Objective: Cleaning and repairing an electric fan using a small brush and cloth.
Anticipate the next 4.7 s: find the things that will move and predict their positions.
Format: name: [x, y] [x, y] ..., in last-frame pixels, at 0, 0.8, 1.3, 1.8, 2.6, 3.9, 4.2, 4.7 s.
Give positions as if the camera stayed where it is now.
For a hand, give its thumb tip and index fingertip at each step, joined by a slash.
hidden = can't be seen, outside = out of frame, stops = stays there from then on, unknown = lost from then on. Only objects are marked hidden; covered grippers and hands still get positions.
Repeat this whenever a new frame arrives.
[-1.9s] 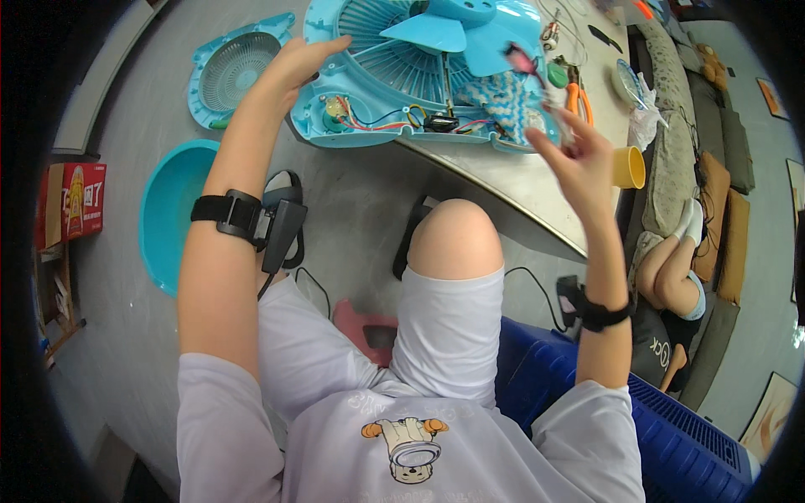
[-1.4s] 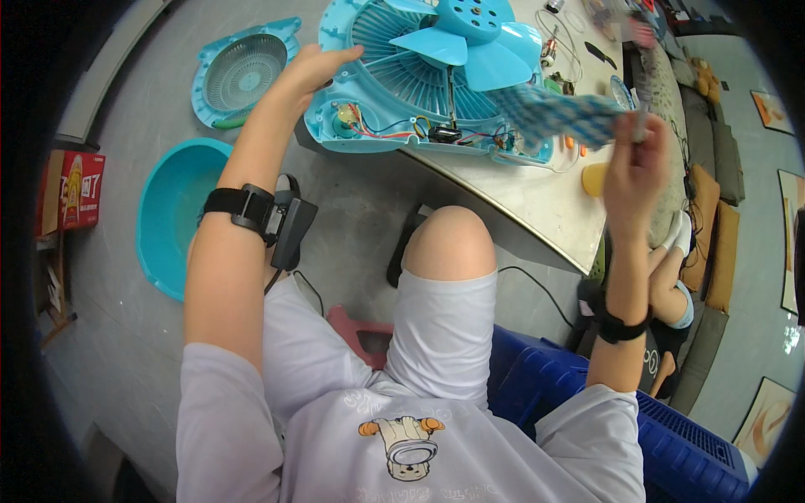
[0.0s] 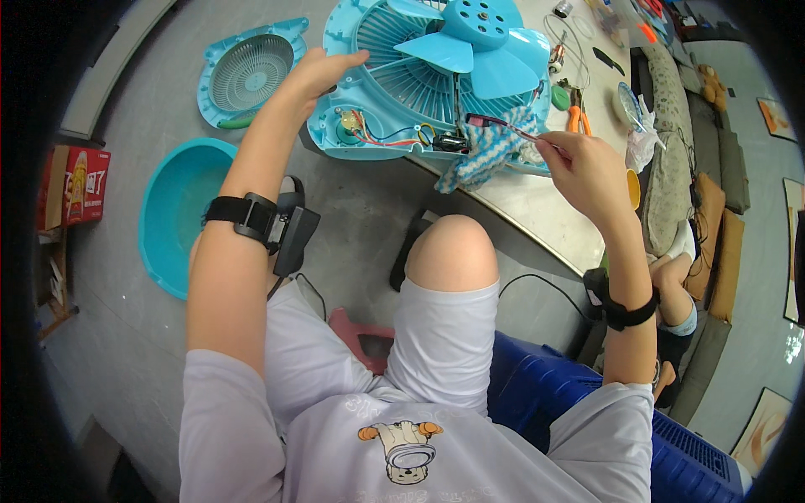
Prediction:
pink toothbrush: [516, 131] [517, 131] [488, 116] [555, 135] [522, 157] [541, 169] [550, 176] [525, 141]
blue and white striped cloth: [488, 151] [488, 151] [488, 151] [504, 161] [449, 156] [508, 139] [504, 159] [489, 158]
blue electric fan body: [434, 75] [432, 76] [445, 75] [442, 58] stops
left hand: [370, 50]/[367, 59] [366, 53]/[356, 62] [375, 58]/[359, 62] [494, 133]/[460, 148] [482, 84]/[495, 85] [536, 121]/[519, 91] [521, 122]/[500, 107] [492, 113]/[486, 105]
right hand: [543, 143]/[546, 140] [540, 149]/[553, 162] [498, 137]/[505, 128] [534, 156]/[536, 146] [535, 185]/[536, 172] [526, 154]/[530, 129] [536, 163]/[540, 137] [532, 148]/[515, 116]

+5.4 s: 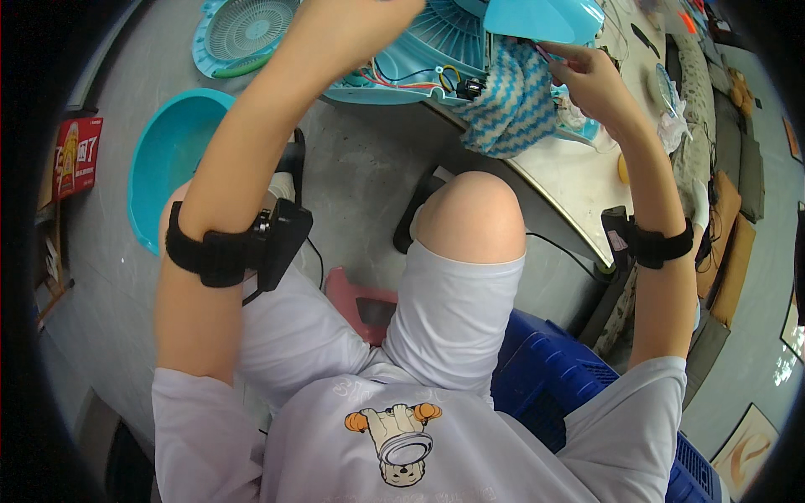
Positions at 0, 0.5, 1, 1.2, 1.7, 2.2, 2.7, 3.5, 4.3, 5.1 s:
pink toothbrush: [543, 53] [530, 63] [533, 44] [536, 43] [568, 80] [544, 52] [540, 54] [529, 42] [523, 55] [539, 65]
blue and white striped cloth: [513, 101] [530, 114] [519, 104] [529, 98] [524, 95] [527, 93] [527, 93] [518, 89] [512, 98] [519, 101]
blue electric fan body: [453, 38] [445, 32] [462, 49] [459, 48] [460, 45] [453, 48] [445, 53] [443, 42] [447, 36] [453, 39]
left hand: [427, 1]/[425, 2] [497, 116]/[505, 91] [427, 43]/[394, 14] [395, 28]/[356, 0] [414, 31]/outside [382, 23]/outside [379, 24]/[364, 9] [384, 6]/[367, 4] outside outside/[393, 2]
right hand: [550, 62]/[540, 40] [528, 69]/[532, 70] [549, 47]/[553, 47] [553, 45]/[558, 44] [581, 86]/[579, 72] [553, 56]/[547, 44] [569, 74]/[546, 52] [561, 66]/[532, 43] [568, 86]/[536, 57] [581, 95]/[557, 71]

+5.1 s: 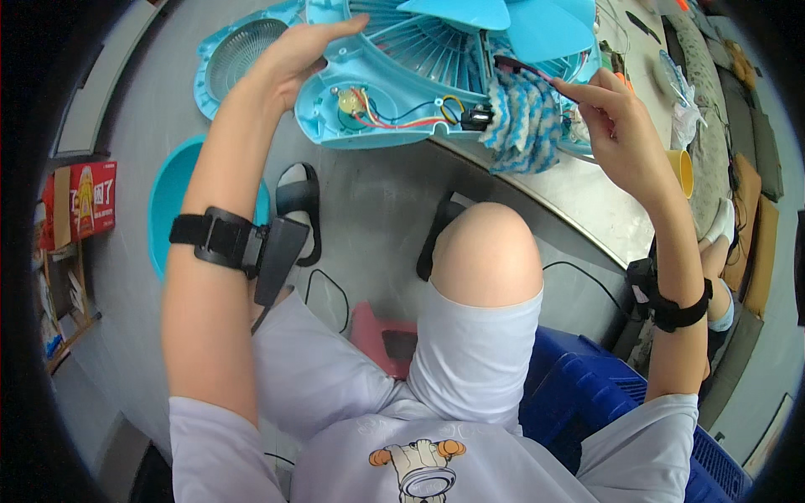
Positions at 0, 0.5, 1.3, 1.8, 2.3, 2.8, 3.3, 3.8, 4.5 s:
pink toothbrush: [538, 75] [557, 63] [540, 68] [567, 71] [547, 71] [574, 71] [562, 75] [575, 71] [575, 73]
blue and white striped cloth: [523, 119] [531, 108] [531, 118] [539, 97] [538, 101] [540, 96] [546, 103] [541, 94] [541, 95]
right hand: [588, 103]/[558, 80] [588, 82]/[556, 58] [529, 81]/[553, 72] [556, 66]/[570, 61] [565, 74]/[557, 69] [564, 70]/[563, 64] [588, 90]/[572, 75] [564, 62]/[560, 55] [558, 67]/[558, 62]

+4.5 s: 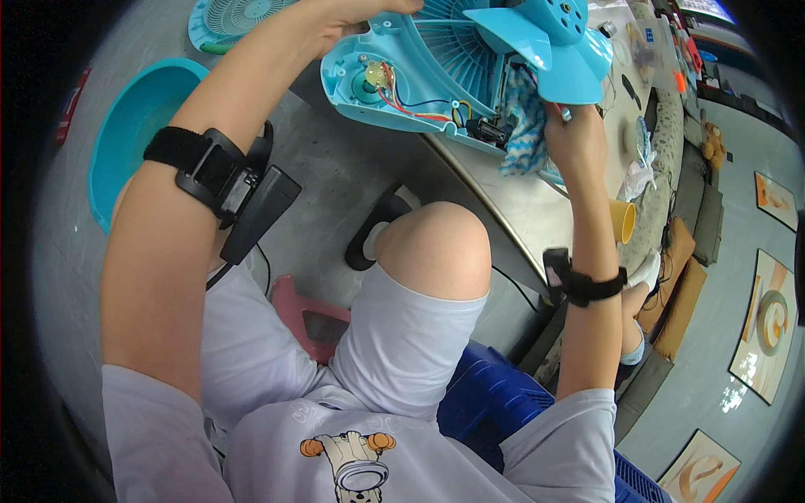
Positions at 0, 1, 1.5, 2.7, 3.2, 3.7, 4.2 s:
pink toothbrush: [561, 111] [537, 97] [539, 101] [553, 105] [552, 104] [532, 92] [545, 109]
blue electric fan body: [470, 60] [464, 61] [467, 61] [468, 60] [467, 65] [452, 66] [457, 62]
right hand: [549, 101]/[549, 97] [548, 110]/[538, 98] [560, 126]/[549, 109] [556, 100]/[549, 90] [555, 99]/[550, 87] [549, 107]/[545, 93] [563, 126]/[558, 111]

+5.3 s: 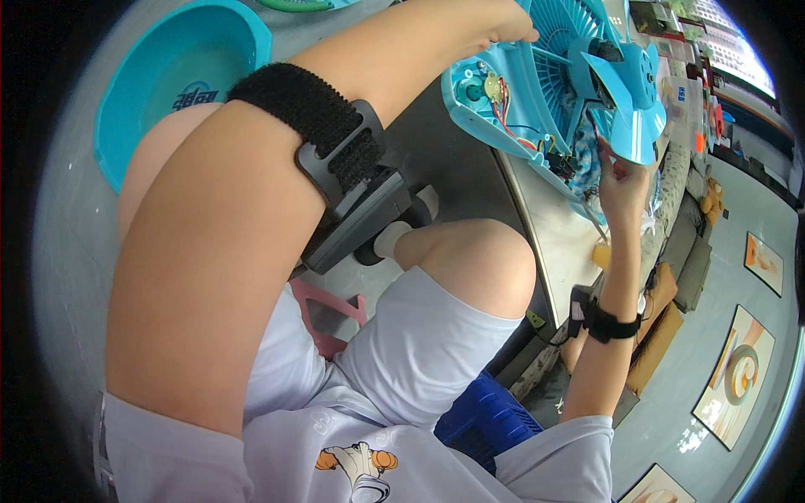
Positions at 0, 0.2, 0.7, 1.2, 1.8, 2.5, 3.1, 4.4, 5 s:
blue and white striped cloth: [585, 161] [588, 159] [579, 152] [572, 149] [580, 157] [577, 155] [572, 144] stops
left hand: [533, 38]/[503, 21] [532, 29]/[507, 14] [534, 32]/[519, 28] [538, 26]/[519, 19] [530, 30]/[505, 16] [526, 27]/[516, 24] [515, 22]/[497, 24] [526, 23]/[503, 26] [511, 22]/[489, 23]
right hand: [602, 149]/[606, 149] [607, 158]/[608, 162] [607, 148]/[607, 141] [592, 149]/[590, 141] [608, 170]/[606, 156] [604, 170]/[598, 157] [592, 136]/[598, 134] [608, 154]/[601, 136] [603, 149]/[600, 136]

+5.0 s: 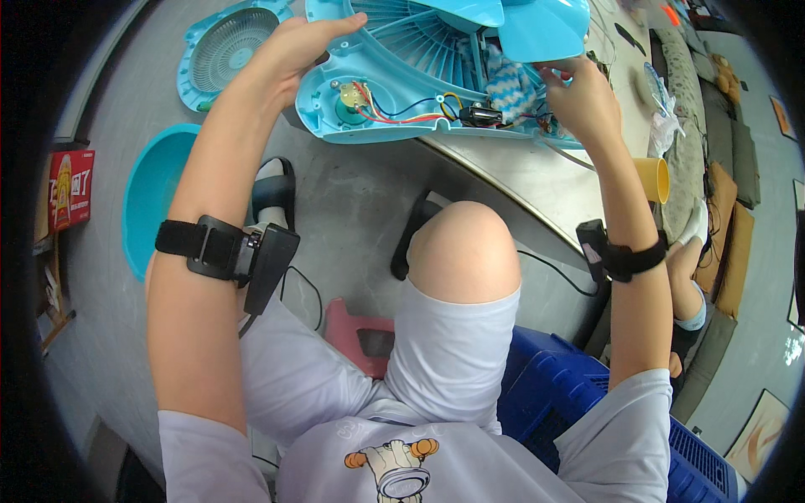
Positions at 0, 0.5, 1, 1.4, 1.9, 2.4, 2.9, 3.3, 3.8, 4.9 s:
pink toothbrush: [550, 70] [540, 68] [523, 75] [544, 72] [558, 73] [541, 78] [570, 79] [567, 75] [558, 78] [557, 81]
blue and white striped cloth: [512, 86] [509, 80] [499, 80] [500, 79] [520, 75] [511, 72] [525, 75] [526, 72] [521, 75] [474, 60]
blue electric fan body: [443, 57] [443, 56] [443, 58] [444, 59] [451, 57] [449, 53] [447, 46] [452, 42] [447, 47] [442, 47]
left hand: [362, 21]/[357, 32] [363, 22]/[355, 33] [375, 23]/[366, 31] [376, 23]/[369, 31] [378, 23]/[372, 33] [381, 23]/[375, 30] [382, 25]/[374, 17] [384, 28]/[373, 18] [385, 23]/[377, 19] [380, 21]/[375, 15]
right hand: [543, 72]/[535, 60] [552, 80]/[540, 65] [541, 76]/[529, 66] [549, 73]/[539, 62] [562, 74]/[550, 62] [543, 79]/[531, 68] [555, 73]/[553, 64] [559, 73]/[556, 65] [551, 76]/[543, 67] [548, 80]/[540, 69]

